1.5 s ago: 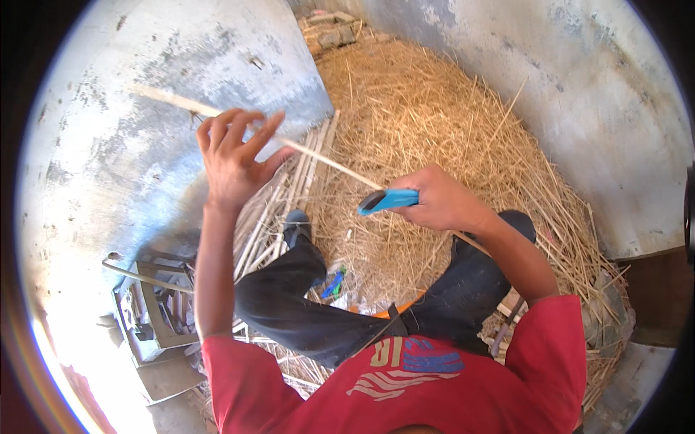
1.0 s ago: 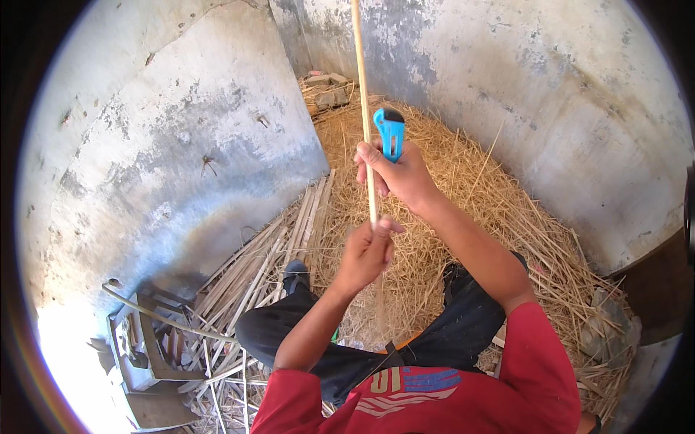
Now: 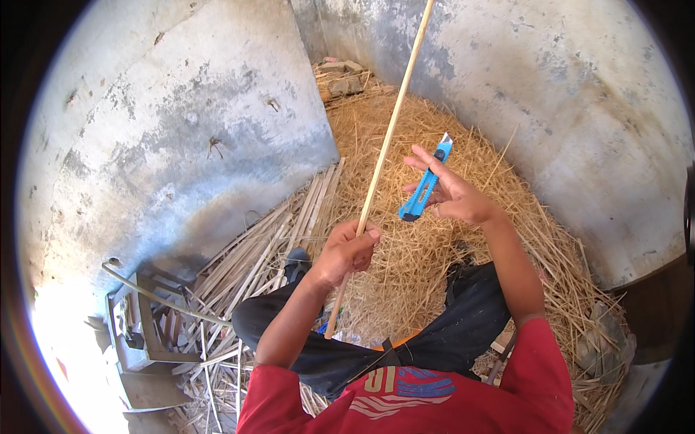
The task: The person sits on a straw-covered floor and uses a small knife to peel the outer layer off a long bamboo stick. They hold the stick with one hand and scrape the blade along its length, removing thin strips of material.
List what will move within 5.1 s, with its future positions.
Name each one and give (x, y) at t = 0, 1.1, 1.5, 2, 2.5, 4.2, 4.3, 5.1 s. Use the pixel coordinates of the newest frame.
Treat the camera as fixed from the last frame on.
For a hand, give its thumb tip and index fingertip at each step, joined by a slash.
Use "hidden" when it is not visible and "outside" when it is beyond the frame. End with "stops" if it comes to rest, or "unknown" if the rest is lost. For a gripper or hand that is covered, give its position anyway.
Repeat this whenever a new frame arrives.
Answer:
long bamboo stick: (382, 157) (414, 183) (401, 190) (380, 210) (386, 229) (382, 224) (383, 224) (392, 230)
blue utility knife: (427, 179) (434, 185) (419, 197) (421, 208) (411, 214) (419, 206) stops
left hand: (378, 230)/(375, 239) (384, 330)/(372, 334) (383, 264)/(396, 269) (372, 249)/(377, 242) (377, 276)/(373, 266) (368, 298)/(370, 287) (368, 301)/(369, 288) (372, 311)/(373, 299)
right hand: (430, 185)/(414, 155) (419, 174)/(420, 184) (401, 195)/(405, 202) (407, 211)/(419, 212) (393, 224)/(414, 222) (400, 219)/(422, 211) stops

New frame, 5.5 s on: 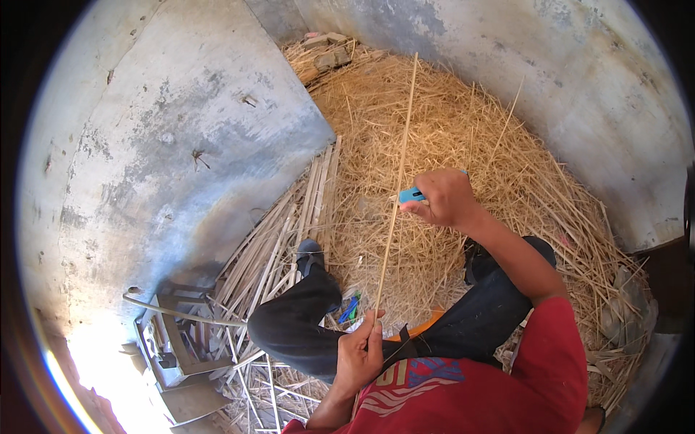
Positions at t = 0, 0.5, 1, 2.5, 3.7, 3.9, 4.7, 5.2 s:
long bamboo stick: (392, 228) (387, 234) (388, 235) (373, 235) (385, 236) (380, 236) (445, 254) (367, 228)
blue utility knife: (419, 192) (407, 227) (414, 194) hidden (411, 179) (403, 190) (411, 197) (417, 202)
left hand: (379, 327)/(378, 313) (374, 324)/(383, 313) (379, 315)/(388, 303) (365, 312)/(373, 302) (380, 317)/(383, 306) (379, 322)/(381, 309) (376, 379)/(382, 369) (362, 286)/(378, 279)
right hand: (405, 200)/(431, 189) (392, 238)/(420, 225) (394, 220)/(425, 210) (391, 206)/(415, 202) (396, 202)/(420, 179) (392, 204)/(417, 187) (505, 107)/(517, 118) (407, 211)/(425, 204)

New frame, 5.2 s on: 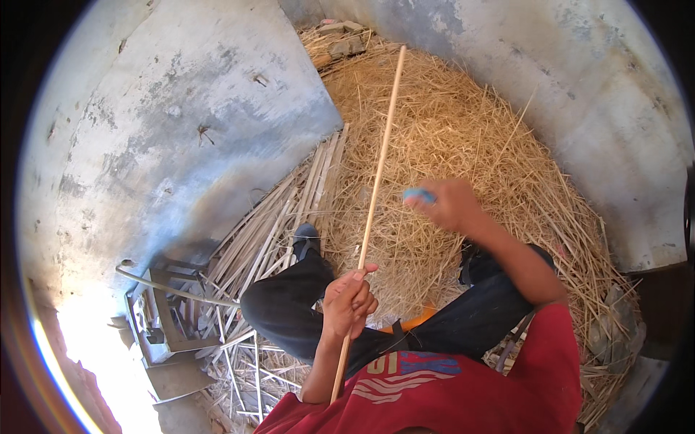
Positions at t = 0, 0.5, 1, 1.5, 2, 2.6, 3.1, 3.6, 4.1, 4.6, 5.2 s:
long bamboo stick: (369, 217) (383, 221) (397, 227) (383, 234) (352, 235) (385, 224) (397, 226) (379, 220) (396, 201) (398, 214) (367, 205)
blue utility knife: (421, 195) (397, 238) (425, 175) (415, 207) (413, 206) (410, 204) (424, 171) (425, 175) (425, 180) (429, 159) (423, 165)
left hand: (359, 274)/(375, 269) (374, 287)/(386, 280) (386, 297)/(397, 291) (374, 290)/(388, 285) (354, 320)/(365, 314) (368, 289)/(386, 286) (384, 298)/(398, 291) (358, 295)/(369, 291) (375, 288)/(393, 284) (381, 294)/(395, 288) (350, 301)/(365, 291)
right hand: (411, 203)/(428, 199) (384, 248)/(417, 229) (406, 193)/(437, 177) (401, 180)/(418, 203) (479, 122)/(485, 138) (387, 220)/(421, 211) (407, 186)/(438, 173) (483, 120)/(485, 130) (410, 194)/(440, 182) (415, 171)/(442, 157) (409, 174)/(435, 172)

